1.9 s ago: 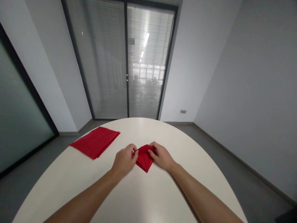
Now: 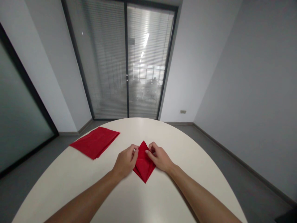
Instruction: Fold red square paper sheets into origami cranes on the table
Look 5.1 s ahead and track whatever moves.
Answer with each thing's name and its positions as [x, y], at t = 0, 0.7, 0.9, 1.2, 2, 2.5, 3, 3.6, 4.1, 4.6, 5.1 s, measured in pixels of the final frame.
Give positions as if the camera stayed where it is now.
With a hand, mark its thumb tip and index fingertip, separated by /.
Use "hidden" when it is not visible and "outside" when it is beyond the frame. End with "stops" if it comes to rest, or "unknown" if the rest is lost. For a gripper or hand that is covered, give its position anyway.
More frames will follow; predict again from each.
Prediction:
partly folded red origami paper: [144, 162] [144, 163] [144, 164] [144, 166] [144, 171] [143, 172] [141, 170] [139, 167] [139, 162] [142, 157] [141, 153]
left hand: [137, 150]/[140, 152] [138, 148]/[139, 146] [139, 150]/[139, 147] [138, 150]/[137, 148] [139, 150]/[139, 152] [139, 150]/[140, 149] [135, 147]/[133, 148] [133, 147]/[132, 146] [130, 145]/[129, 143] [139, 157]/[143, 149] [136, 158]/[139, 149]
right hand: [147, 151]/[149, 151] [147, 151]/[149, 151] [147, 151]/[149, 152] [147, 152]/[149, 152] [146, 157]/[143, 155] [146, 159]/[141, 154] [142, 161]/[141, 157] [142, 170]/[137, 162] [144, 163]/[139, 164] [147, 158]/[141, 159] [142, 168]/[140, 150]

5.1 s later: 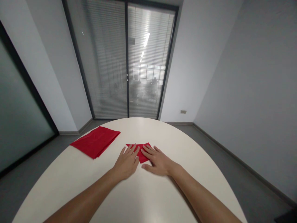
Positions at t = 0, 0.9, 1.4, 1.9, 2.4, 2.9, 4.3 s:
left hand: [137, 157]/[139, 148] [136, 157]/[140, 148] [138, 158]/[141, 149] [136, 151]/[138, 152] [134, 147]/[136, 148] [134, 146]/[133, 145] [138, 156]/[142, 154]
right hand: [142, 168]/[141, 150] [145, 161]/[140, 155] [147, 153]/[144, 154] [150, 147]/[148, 148] [149, 148]/[147, 146] [151, 144]/[151, 148] [149, 152]/[145, 149]

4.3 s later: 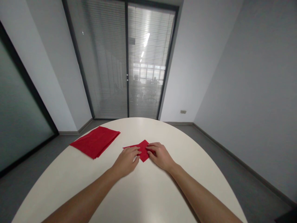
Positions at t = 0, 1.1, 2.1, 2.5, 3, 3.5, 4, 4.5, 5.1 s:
right hand: [149, 151]/[145, 148] [145, 161]/[143, 156] [149, 155]/[145, 154] [148, 158]/[143, 159] [147, 160]/[142, 159] [149, 158]/[143, 156] [155, 154]/[145, 150] stops

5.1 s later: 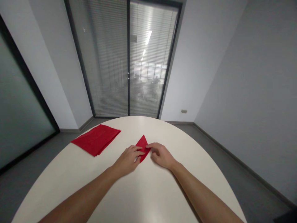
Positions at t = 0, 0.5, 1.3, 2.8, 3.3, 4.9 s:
left hand: [139, 156]/[146, 154] [140, 158]/[146, 153] [143, 161]/[149, 157] stops
right hand: [155, 154]/[146, 148] [150, 150]/[146, 148] stops

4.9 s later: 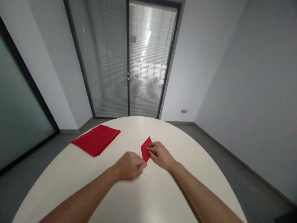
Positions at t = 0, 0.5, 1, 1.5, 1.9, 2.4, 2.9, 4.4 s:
partly folded red origami paper: [146, 150] [146, 151] [145, 153] [145, 154] [144, 154] [144, 155] [146, 158] [146, 159]
right hand: [150, 152]/[145, 149] [149, 151]/[145, 147] [149, 153]/[148, 149] [152, 156]/[149, 154] [153, 154]/[151, 152] [151, 153]/[148, 151] stops

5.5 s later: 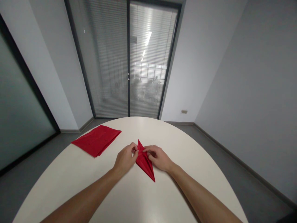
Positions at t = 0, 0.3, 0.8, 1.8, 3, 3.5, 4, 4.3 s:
partly folded red origami paper: [145, 161] [145, 162] [146, 161] [142, 152] [140, 150] stops
left hand: [136, 151]/[137, 151] [136, 151]/[139, 150] [142, 159]/[146, 151] [139, 158]/[144, 150] [138, 156]/[139, 148] [137, 153]/[139, 152] [135, 152]/[137, 152] [134, 152]/[136, 151]
right hand: [149, 155]/[143, 153] [148, 156]/[143, 152] [148, 154]/[143, 150] [140, 167]/[141, 148] [142, 164]/[143, 149] [147, 153]/[144, 152] [149, 150]/[147, 152] [150, 150]/[146, 150]

